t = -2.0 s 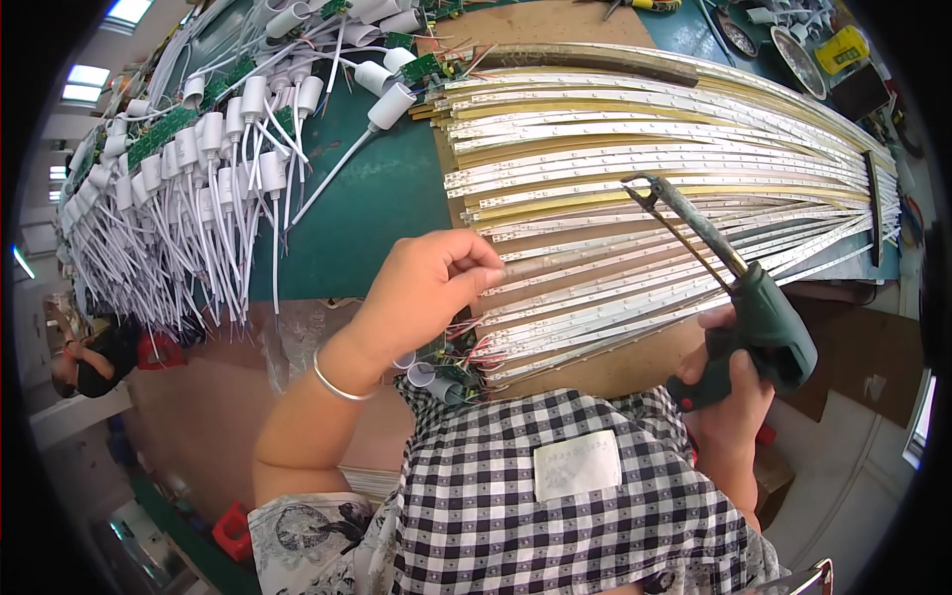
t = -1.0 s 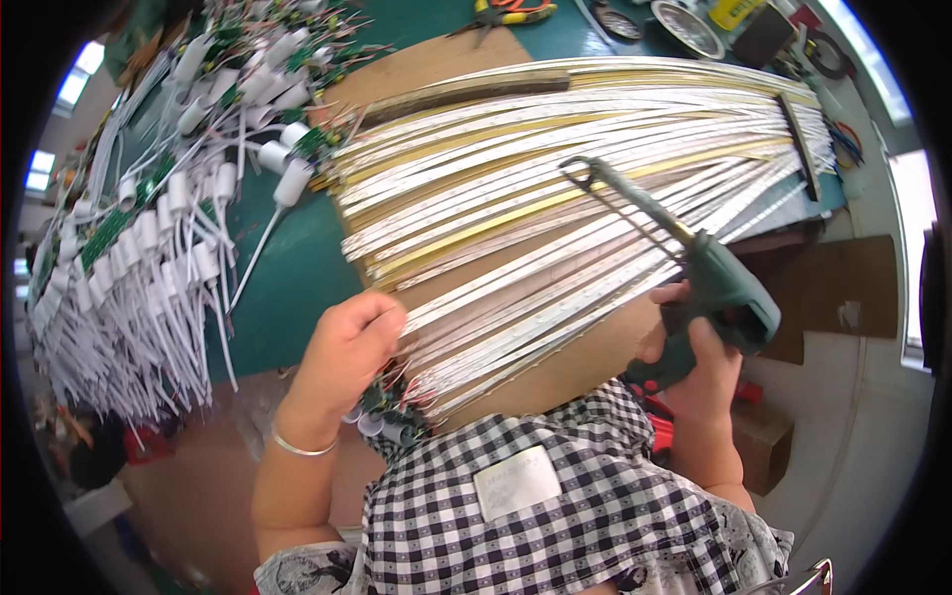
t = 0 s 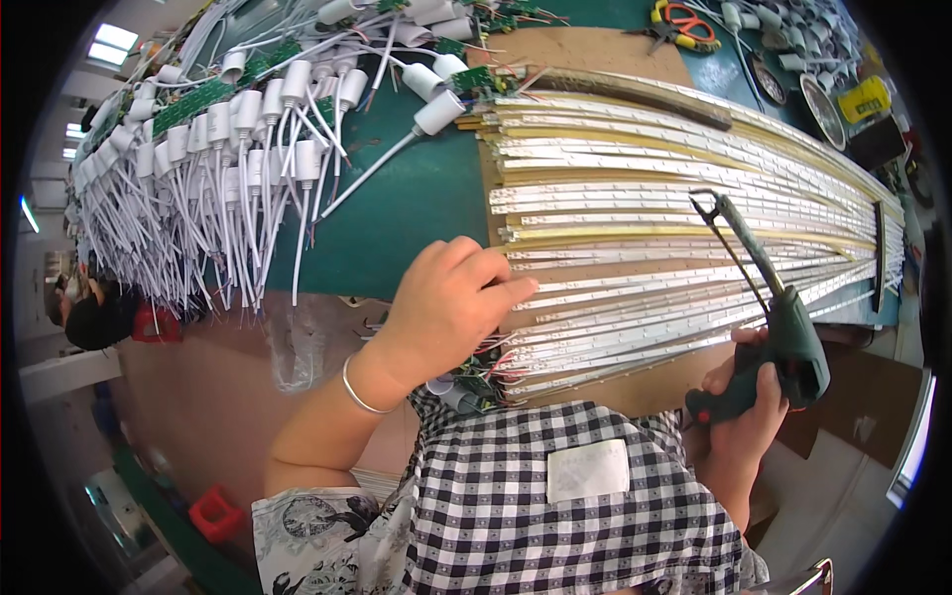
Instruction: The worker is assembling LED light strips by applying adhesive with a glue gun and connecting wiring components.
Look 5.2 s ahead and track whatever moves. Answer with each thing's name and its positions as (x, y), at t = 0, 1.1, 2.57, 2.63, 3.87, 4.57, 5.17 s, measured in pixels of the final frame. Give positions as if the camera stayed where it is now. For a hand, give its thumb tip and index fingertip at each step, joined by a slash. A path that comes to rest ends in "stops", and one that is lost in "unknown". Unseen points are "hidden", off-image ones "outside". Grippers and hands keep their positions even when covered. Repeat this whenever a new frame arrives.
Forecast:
dark green soldering gun: (791, 339) (786, 335) (680, 396) (676, 396) (663, 402) stops
white end cap with cable and circuit board: (439, 113) (385, 209) (384, 258) (385, 259) hidden (387, 255) (386, 253)
left hand: (501, 301)/(525, 286) (459, 216)/(458, 174) (487, 298)/(485, 294) (487, 296)/(485, 294) unknown
right hand: (767, 365)/(760, 322) (758, 367)/(753, 319) (641, 428)/(647, 385) (635, 429)/(640, 393) (622, 425)/(628, 390) stops

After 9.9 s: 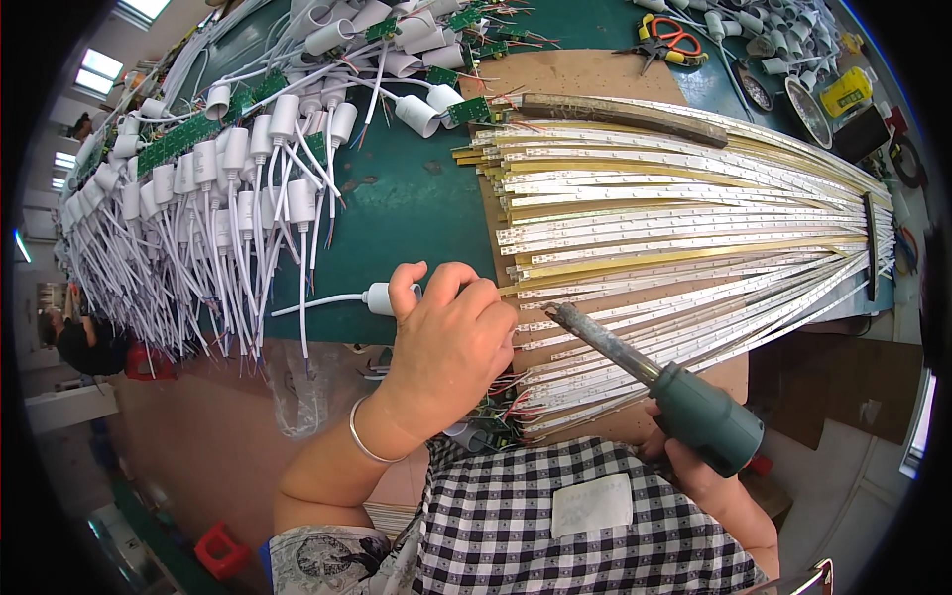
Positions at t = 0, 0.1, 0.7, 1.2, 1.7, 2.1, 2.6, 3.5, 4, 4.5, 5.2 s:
dark green soldering gun: (699, 412) (711, 405) (712, 403) (730, 388) (747, 372) (756, 375) (760, 362) (732, 349) (615, 311) (594, 306) (724, 379)
white end cap with cable and circuit board: (384, 299) (384, 298) (384, 299) (386, 297) (414, 386) (409, 376) (409, 376) (409, 376) (409, 376) (409, 376) hidden
white end cap with cable and circuit board: hidden hidden hidden hidden hidden (377, 28) (378, 125) (421, 287) (448, 323) (448, 323) (432, 316)
left hand: (498, 327)/(500, 334) (498, 328)/(500, 333) (490, 338)/(500, 333) (491, 345)/(495, 321) (423, 386)/(425, 357) (392, 36)/(387, 19) (427, 157)/(420, 144) (512, 325)/(509, 320) (539, 382)/(535, 371) (524, 394)/(533, 385) (507, 372)/(522, 362)
right hand: (657, 446)/(661, 403) (675, 441)/(673, 391) (680, 436)/(671, 391) (694, 419)/(694, 375) (709, 406)/(710, 360) (723, 406)/(712, 368) (728, 397)/(719, 356) (706, 393)/(666, 347) (554, 392)/(561, 346) (550, 383)/(553, 348) (670, 424)/(656, 394)

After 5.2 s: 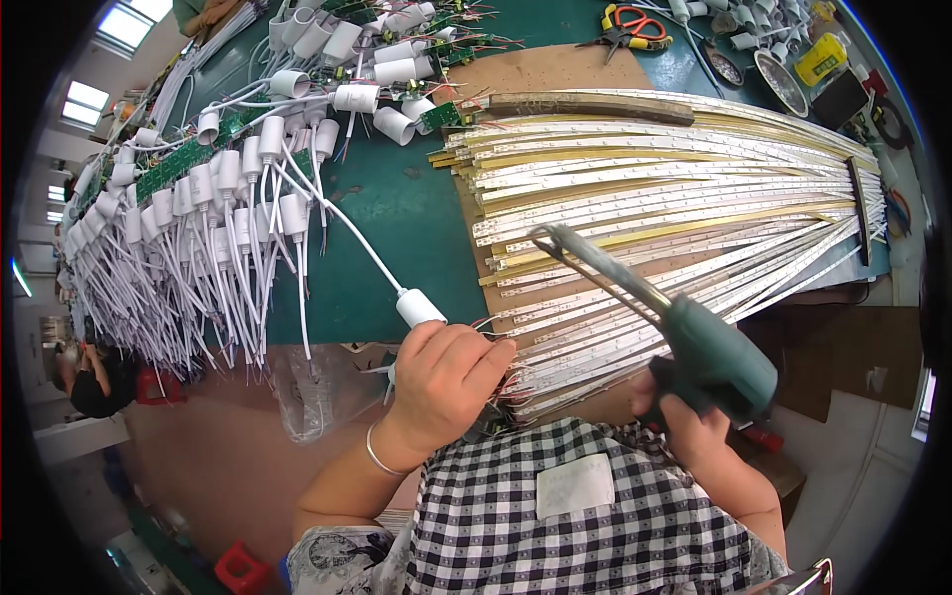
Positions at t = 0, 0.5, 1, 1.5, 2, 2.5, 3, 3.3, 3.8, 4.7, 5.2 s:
dark green soldering gun: (711, 351) (700, 401) (683, 396) (672, 394) (665, 393) (670, 394) (687, 398) stops
white end cap with cable and circuit board: (419, 311) (407, 296) stops
left hand: (495, 359)/(507, 348) (490, 338)/(502, 324) (493, 332)/(505, 318) (488, 331)/(502, 315) (489, 330)/(502, 316) (490, 329)/(502, 315) (488, 331)/(503, 313) (489, 331)/(504, 313) (499, 334)/(509, 320) (504, 321)/(504, 319) (499, 318)/(501, 320)
right hand: (661, 400)/(644, 371) (668, 441)/(659, 388) (647, 432)/(643, 399) (641, 435)/(637, 401) (635, 435)/(633, 400) (640, 431)/(636, 399) (651, 431)/(646, 390) (653, 431)/(650, 396) (661, 431)/(655, 385) (651, 432)/(650, 397) (653, 432)/(651, 397)

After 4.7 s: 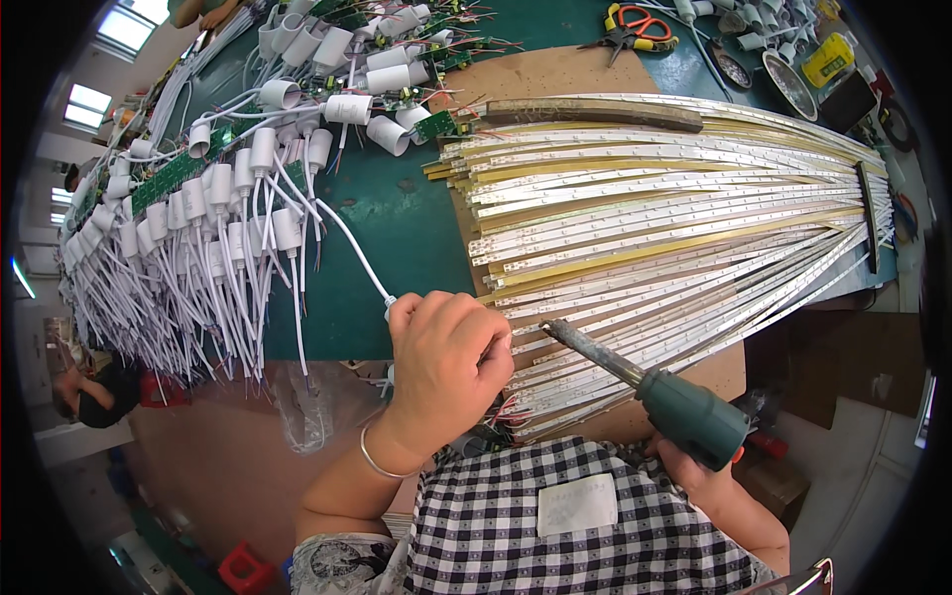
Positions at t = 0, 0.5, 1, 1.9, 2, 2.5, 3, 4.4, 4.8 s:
dark green soldering gun: (687, 412) (687, 412) (675, 413) (718, 391) (723, 378) (738, 351) (730, 346) (772, 374) (786, 384)
white end cap with cable and circuit board: (400, 314) (399, 315) (398, 315) (398, 317) (395, 316) (396, 321) (399, 321) (402, 333) (402, 333)
left hand: (502, 340)/(502, 339) (497, 336)/(499, 339) (498, 338)/(502, 337) (499, 339)/(501, 337) (504, 334)/(505, 332) (505, 330)/(504, 327) (502, 330)/(503, 330) (577, 440)/(595, 424) outside
right hand: (652, 451)/(652, 416) (654, 450)/(654, 415) (646, 452)/(641, 421) (677, 433)/(681, 374) (686, 422)/(688, 369) (707, 396)/(696, 357) (696, 393)/(696, 344) (739, 413)/(733, 373) (747, 421)/(747, 371)

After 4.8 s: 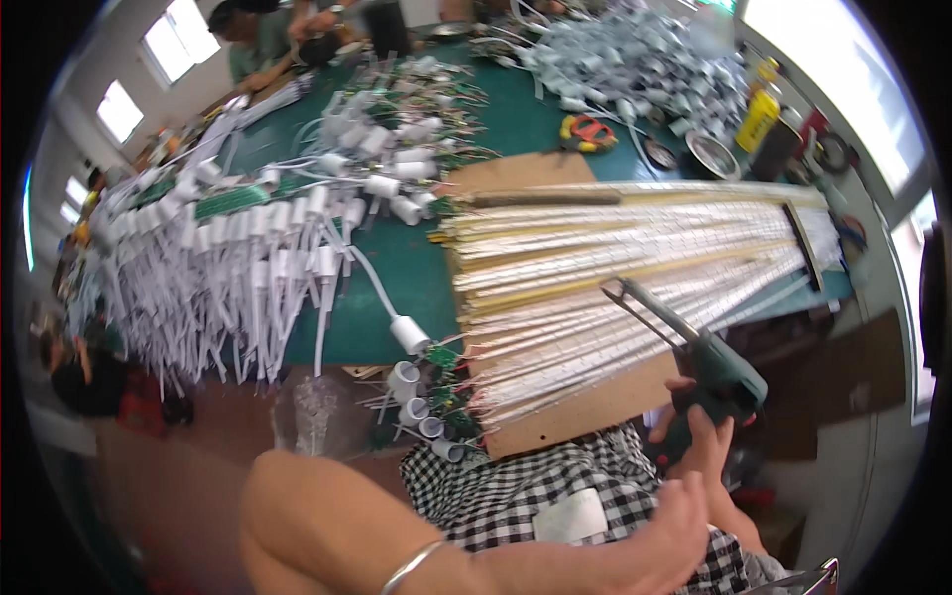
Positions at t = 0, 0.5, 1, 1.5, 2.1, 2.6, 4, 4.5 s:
dark green soldering gun: (721, 372) (718, 385) (716, 389) (701, 378) (688, 355) (688, 359) (559, 343) (535, 359)
white end cap with cable and circuit board: (409, 335) (409, 335) (435, 319) (405, 383) stops
white end cap with cable and circuit board: (382, 186) (382, 186) (382, 186) (382, 186) (382, 186) (404, 264) (423, 340) (420, 346)
left hand: (641, 556)/(677, 512) (378, 358)/(387, 330) (393, 301)/(398, 291) (358, 393)/(370, 377) (378, 228)/(389, 208) (390, 279)/(402, 244) (492, 390)/(490, 386) (490, 399)/(493, 388)
right hand: (690, 405)/(686, 373) (689, 415)/(689, 386) (683, 425)/(685, 390) (670, 418)/(666, 384) (661, 392)/(654, 369) (655, 399)/(651, 371) (528, 399)/(527, 369) (512, 407)/(509, 378)

